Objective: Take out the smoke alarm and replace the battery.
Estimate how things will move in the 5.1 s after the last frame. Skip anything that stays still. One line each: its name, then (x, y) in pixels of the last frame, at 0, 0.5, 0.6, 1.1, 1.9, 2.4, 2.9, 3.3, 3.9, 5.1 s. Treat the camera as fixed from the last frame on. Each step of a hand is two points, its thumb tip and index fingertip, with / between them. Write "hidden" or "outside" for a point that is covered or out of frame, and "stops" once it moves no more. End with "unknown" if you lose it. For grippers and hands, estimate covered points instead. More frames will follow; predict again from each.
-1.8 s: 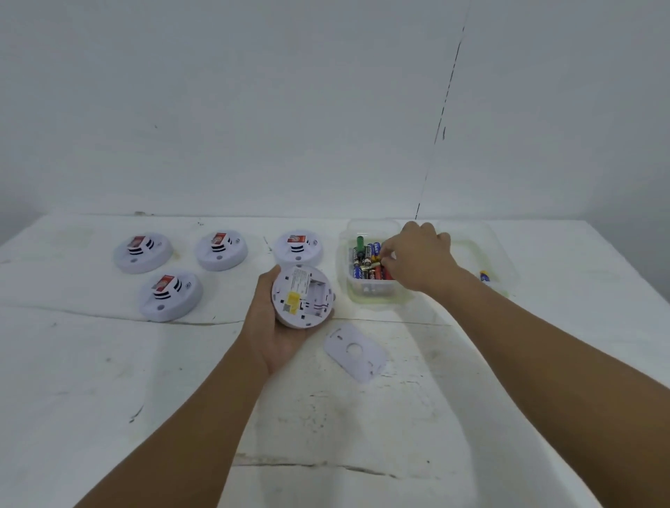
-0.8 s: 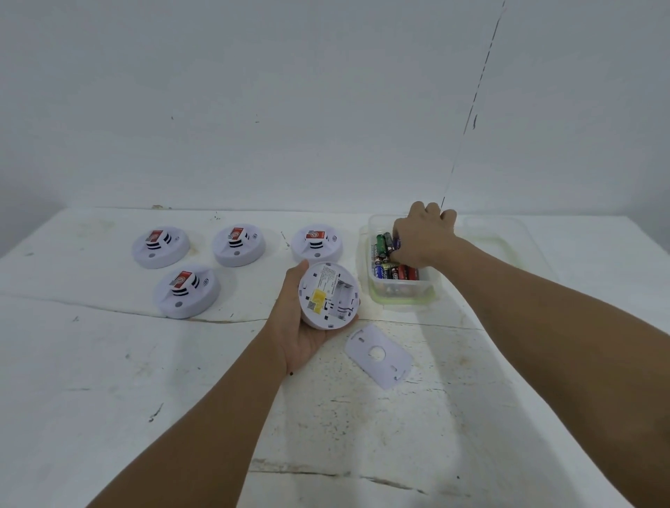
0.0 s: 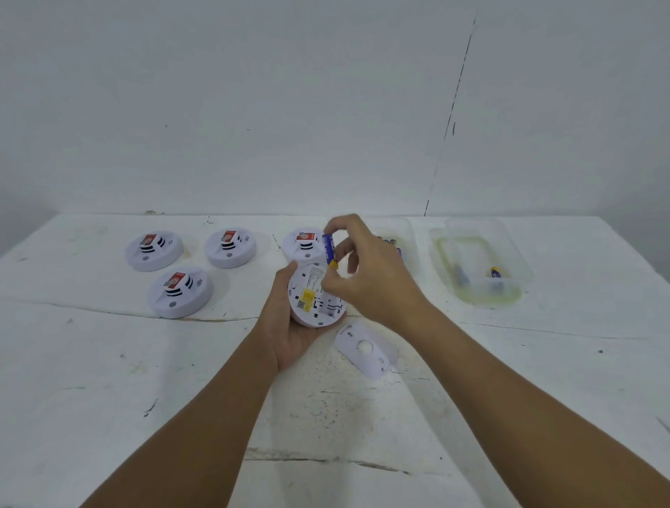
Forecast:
blue and yellow battery: (330, 250) (339, 303) (339, 301) (337, 310) (342, 307) (339, 310) (339, 309) (337, 312) (328, 299) (334, 291)
left hand: (304, 266)/(330, 268) (302, 272)/(333, 280) (304, 272)/(334, 280) (306, 275)/(338, 284) (309, 271)/(343, 284) (308, 271)/(339, 282) (308, 271)/(340, 282) (308, 272)/(338, 282) (301, 261)/(331, 270) (304, 255)/(334, 265)
right hand: (329, 273)/(326, 238) (351, 298)/(353, 299) (349, 294)/(351, 299) (341, 312)/(343, 282) (328, 317)/(344, 291) (343, 305)/(346, 288) (339, 308)/(347, 290) (341, 307)/(346, 310) (348, 294)/(345, 282) (395, 251)/(399, 248)

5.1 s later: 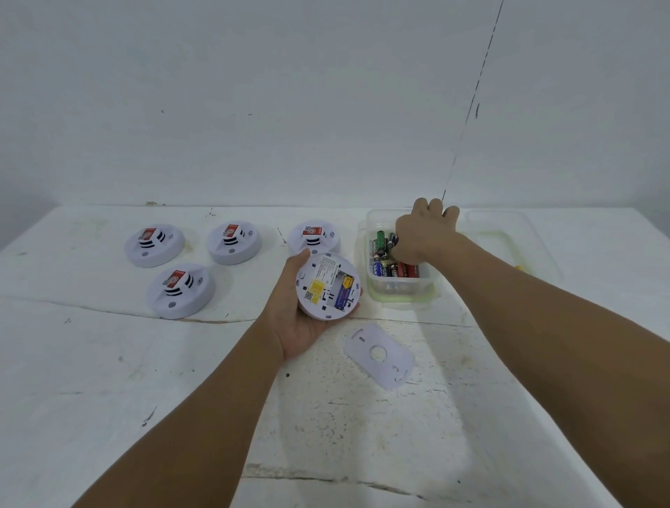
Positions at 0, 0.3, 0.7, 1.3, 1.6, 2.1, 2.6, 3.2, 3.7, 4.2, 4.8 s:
round white smoke alarm: (328, 286) (328, 286) (327, 286) (329, 306) (323, 316) stops
blue and yellow battery: (343, 291) (343, 291) (343, 292) hidden hidden hidden (345, 313) (346, 314) (347, 318) (346, 315) (345, 313)
blue and yellow battery: hidden hidden (377, 208) (340, 314) (337, 325) (337, 321) stops
left hand: (311, 253)/(343, 263) (311, 253)/(341, 261) (310, 253)/(341, 261) (311, 275)/(346, 284) (303, 285)/(340, 293) (304, 283)/(345, 294) (305, 280)/(344, 292) (305, 281)/(346, 293) (302, 283)/(343, 295) (303, 283)/(346, 296) (305, 282)/(343, 291)
right hand: (409, 248)/(414, 245) (403, 247)/(414, 239) (366, 219)/(385, 200) (331, 333)/(342, 295) (329, 344)/(337, 306) (334, 336)/(343, 301) (333, 339)/(343, 307) (336, 338)/(345, 316) (336, 338)/(344, 306) (339, 339)/(345, 318) (340, 335)/(343, 314)

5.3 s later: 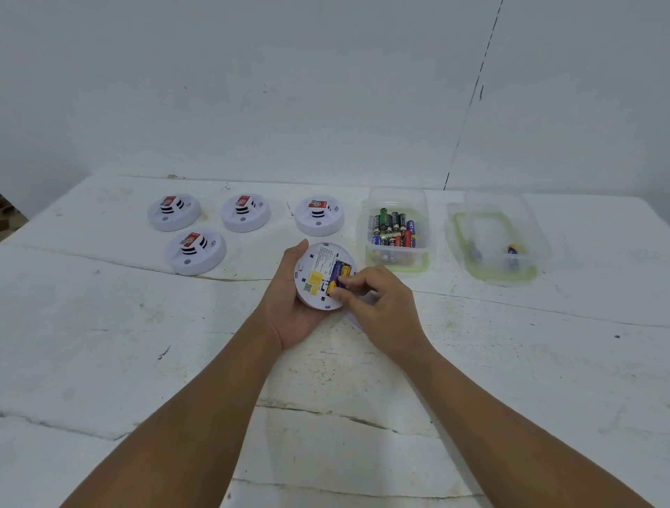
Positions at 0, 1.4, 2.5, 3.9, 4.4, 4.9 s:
white plastic mounting plate: (364, 304) (374, 310) (329, 275) stops
right hand: (337, 292)/(340, 282) (358, 325)/(378, 290) (319, 296)/(312, 262) (330, 296)/(325, 253) (323, 296)/(330, 252) (315, 290)/(335, 250)

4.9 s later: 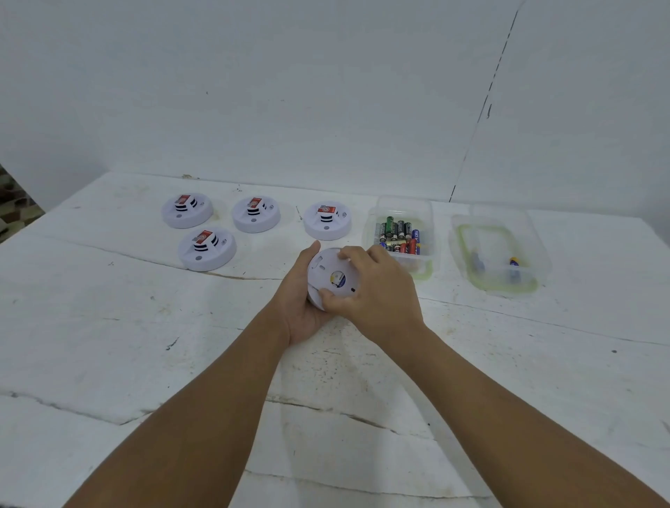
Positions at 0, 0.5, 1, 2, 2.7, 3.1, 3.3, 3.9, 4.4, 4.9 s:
round white smoke alarm: (336, 281) (337, 281) (334, 280) (358, 308) (365, 292) stops
left hand: (321, 246)/(354, 259) (322, 247)/(354, 260) (314, 246)/(348, 257) (351, 273)/(356, 277) (343, 280)/(348, 265) stops
right hand: (322, 291)/(343, 253) (321, 289)/(348, 255) (331, 306)/(345, 260) (374, 294)/(358, 276) (375, 301)/(378, 263) (365, 323)/(390, 263) stops

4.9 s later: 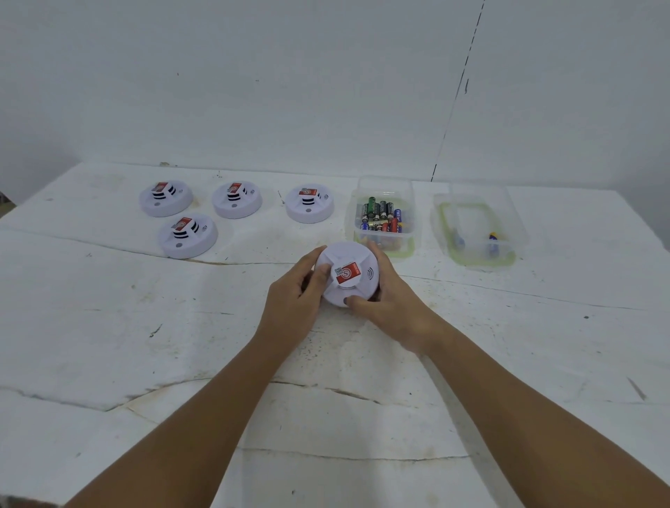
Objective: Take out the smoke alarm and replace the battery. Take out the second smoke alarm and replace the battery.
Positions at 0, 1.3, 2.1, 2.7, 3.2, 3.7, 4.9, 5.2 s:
round white smoke alarm: (348, 274) (348, 275) (348, 275) (348, 275) (348, 275) (348, 275) (272, 237) (269, 238)
left hand: (322, 264)/(327, 247) (323, 264)/(329, 247) (324, 265)/(328, 247) (324, 264)/(329, 247) (323, 264)/(330, 248) (324, 264)/(331, 248) (243, 230)/(248, 231) (236, 226)/(232, 223)
right hand: (348, 301)/(367, 242) (355, 294)/(367, 243) (353, 294)/(368, 242) (353, 293)/(365, 242) (353, 294)/(365, 244) (353, 293)/(364, 243) (252, 254)/(292, 218) (250, 254)/(289, 210)

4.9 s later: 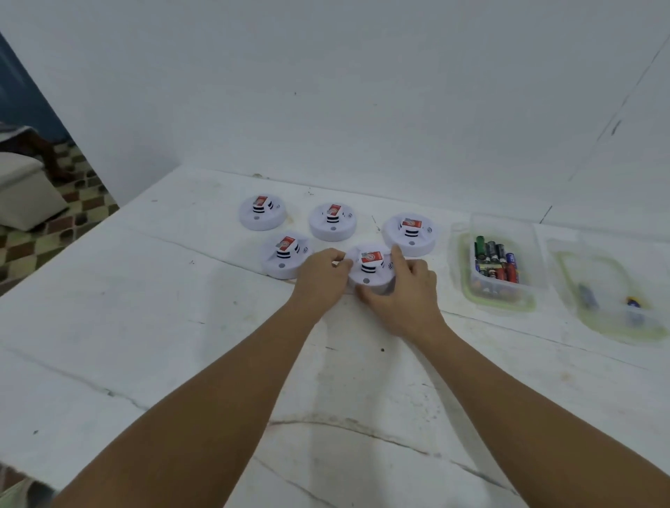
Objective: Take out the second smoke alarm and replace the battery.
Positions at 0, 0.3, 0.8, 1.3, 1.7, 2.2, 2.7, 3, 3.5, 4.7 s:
round white smoke alarm: (287, 256) (287, 256) (291, 251) (323, 296) (379, 329) (419, 345) (416, 345) (407, 340) (398, 336) (404, 337)
white plastic mounting plate: hidden hidden hidden (332, 297) (389, 329) (425, 345) (426, 348) (448, 338) (459, 350) hidden
left hand: (348, 258)/(348, 258) (343, 254)/(335, 249) (312, 262)/(294, 239) (322, 270)/(335, 276) (369, 299)/(393, 298) (399, 299)/(442, 316) (397, 302)/(437, 317) (391, 301)/(429, 312) (383, 305)/(417, 305) (388, 306)/(430, 320)
right hand: (357, 286)/(393, 249) (354, 286)/(399, 243) (355, 301)/(357, 300) (352, 307)/(354, 296) (377, 340)/(396, 293) (407, 359)/(425, 310) (404, 365)/(424, 311) (426, 351)/(449, 297) (446, 351)/(454, 321) (411, 354)/(415, 333)

